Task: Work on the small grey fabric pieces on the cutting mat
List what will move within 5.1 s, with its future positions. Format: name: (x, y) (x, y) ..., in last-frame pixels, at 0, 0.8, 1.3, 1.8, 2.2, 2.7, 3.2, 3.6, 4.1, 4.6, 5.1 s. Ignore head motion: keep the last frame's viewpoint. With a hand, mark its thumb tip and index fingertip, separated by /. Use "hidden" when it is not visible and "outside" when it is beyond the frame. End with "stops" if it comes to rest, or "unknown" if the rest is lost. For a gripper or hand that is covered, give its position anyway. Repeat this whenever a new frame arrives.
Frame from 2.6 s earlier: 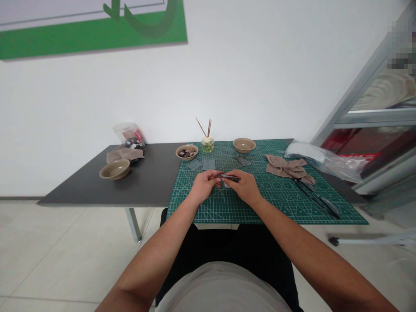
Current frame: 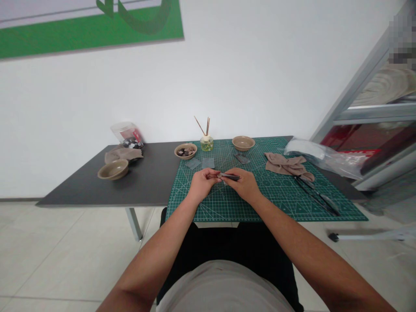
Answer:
brown-stained grey sanding sheet: (228, 177) (229, 173) (221, 172) (221, 172) (222, 173) stops
left hand: (221, 180)/(219, 174) (221, 177)/(218, 173) (217, 175)/(217, 175) (218, 176)/(217, 176) (219, 174)/(217, 174) (219, 174)/(214, 176) (218, 173)/(217, 168) (220, 176)/(217, 176) (220, 175)/(218, 176) (220, 175)/(218, 176) (220, 172)/(216, 172)
right hand: (223, 178)/(222, 177) (229, 174)/(221, 169) (224, 180)/(213, 171) (224, 179)/(214, 170) (225, 179)/(215, 169) (225, 179)/(218, 168) (226, 175)/(220, 165) (225, 179)/(215, 169) (226, 179)/(217, 169) (226, 179)/(216, 168) (227, 177)/(220, 166)

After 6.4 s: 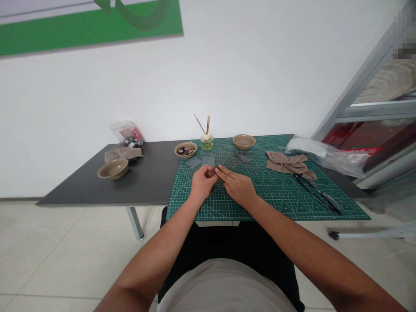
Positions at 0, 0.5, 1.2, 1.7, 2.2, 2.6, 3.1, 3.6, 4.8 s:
small dark wooden piece: (213, 171) (215, 170) (215, 169) (215, 170) (214, 171) (216, 170) (216, 170) (215, 170) (219, 180)
brown-stained grey sanding sheet: (221, 172) (223, 173) (225, 170) (224, 173) (221, 172) (223, 175) (224, 176) (226, 174) (224, 181)
left hand: (218, 175)/(214, 177) (219, 173)/(217, 172) (219, 173)/(217, 166) (219, 172)/(218, 174) (218, 174)/(218, 178) (221, 174)/(219, 175) (221, 172)/(218, 176) (220, 172)/(217, 173) (220, 185)/(222, 177)
right hand: (225, 180)/(214, 171) (226, 178)/(217, 167) (229, 174)/(222, 163) (227, 178)/(218, 166) (224, 179)/(215, 170) (226, 177)/(218, 166) (226, 178)/(219, 168) (227, 174)/(224, 168) (224, 184)/(221, 184)

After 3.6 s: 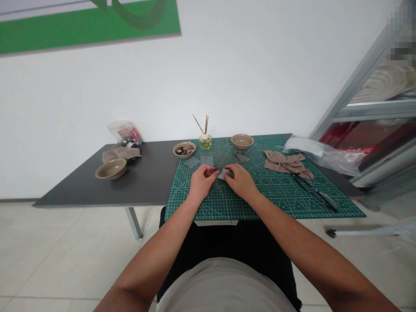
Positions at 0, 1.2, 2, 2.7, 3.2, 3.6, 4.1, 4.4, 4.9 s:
small dark wooden piece: (213, 170) (217, 180) (217, 179) (218, 177) (216, 178) (214, 180) (205, 176) (208, 178) (215, 176)
brown-stained grey sanding sheet: (225, 173) (223, 181) (222, 181) (221, 180) (221, 182) (224, 179) (229, 169) (232, 171) (226, 178)
left hand: (218, 172)/(216, 173) (219, 185)/(221, 177) (218, 185)/(221, 175) (218, 186)/(220, 176) (219, 186)/(221, 175) (219, 185)/(219, 181) (209, 178)/(210, 174) (213, 179)/(214, 176) (219, 180)/(219, 175)
right hand: (226, 174)/(223, 168) (222, 184)/(220, 184) (222, 181)/(218, 182) (222, 180)/(222, 183) (219, 183)/(219, 183) (222, 183)/(223, 174) (230, 172)/(229, 170) (229, 171)/(227, 169) (224, 179)/(217, 176)

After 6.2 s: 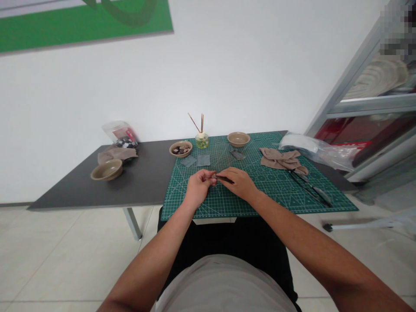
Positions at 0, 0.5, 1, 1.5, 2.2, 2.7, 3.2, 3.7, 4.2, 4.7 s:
small dark wooden piece: (213, 176) (213, 176) (212, 176) (212, 177) (209, 173) (205, 171) (206, 171) (205, 171) (199, 171) (201, 172)
brown-stained grey sanding sheet: (224, 179) (224, 180) (226, 177) (225, 178) (228, 170) (223, 155) stops
grey square sheet with white back: (203, 159) (203, 159) (203, 159) (203, 159) (203, 159) (203, 159) (203, 159) (203, 160) (212, 166) (220, 169)
left hand: (217, 179)/(215, 175) (217, 179)/(214, 176) (218, 180)/(217, 176) (218, 182)/(217, 178) (213, 177)/(212, 170) (209, 174)/(207, 169) (212, 175)/(210, 171) (212, 175)/(211, 171) (206, 172)/(203, 168) (208, 172)/(204, 169)
right hand: (219, 179)/(215, 179) (218, 180)/(215, 181) (221, 179)/(218, 178) (220, 180)/(219, 179) (225, 170)/(222, 167) (223, 155)/(219, 153) (222, 157)/(218, 154) (205, 166)/(204, 165) (220, 161)/(219, 160) (217, 168)/(216, 166)

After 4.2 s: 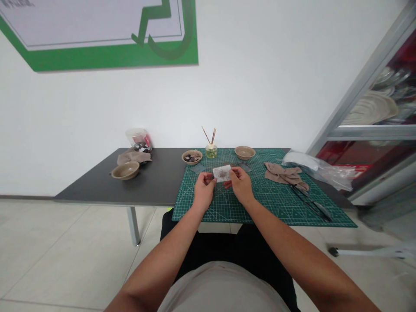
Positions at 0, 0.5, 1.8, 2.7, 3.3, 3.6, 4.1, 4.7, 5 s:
grey square sheet with white back: (222, 173) (229, 177) (219, 181) (219, 183) (218, 184) (218, 184) hidden hidden hidden
left hand: (216, 179)/(212, 175) (217, 179)/(214, 176) (217, 182)/(217, 181) stops
right hand: (229, 170)/(227, 169) (226, 176)/(224, 174) (222, 185)/(215, 176) (222, 185)/(216, 176) (220, 186)/(215, 176) stops

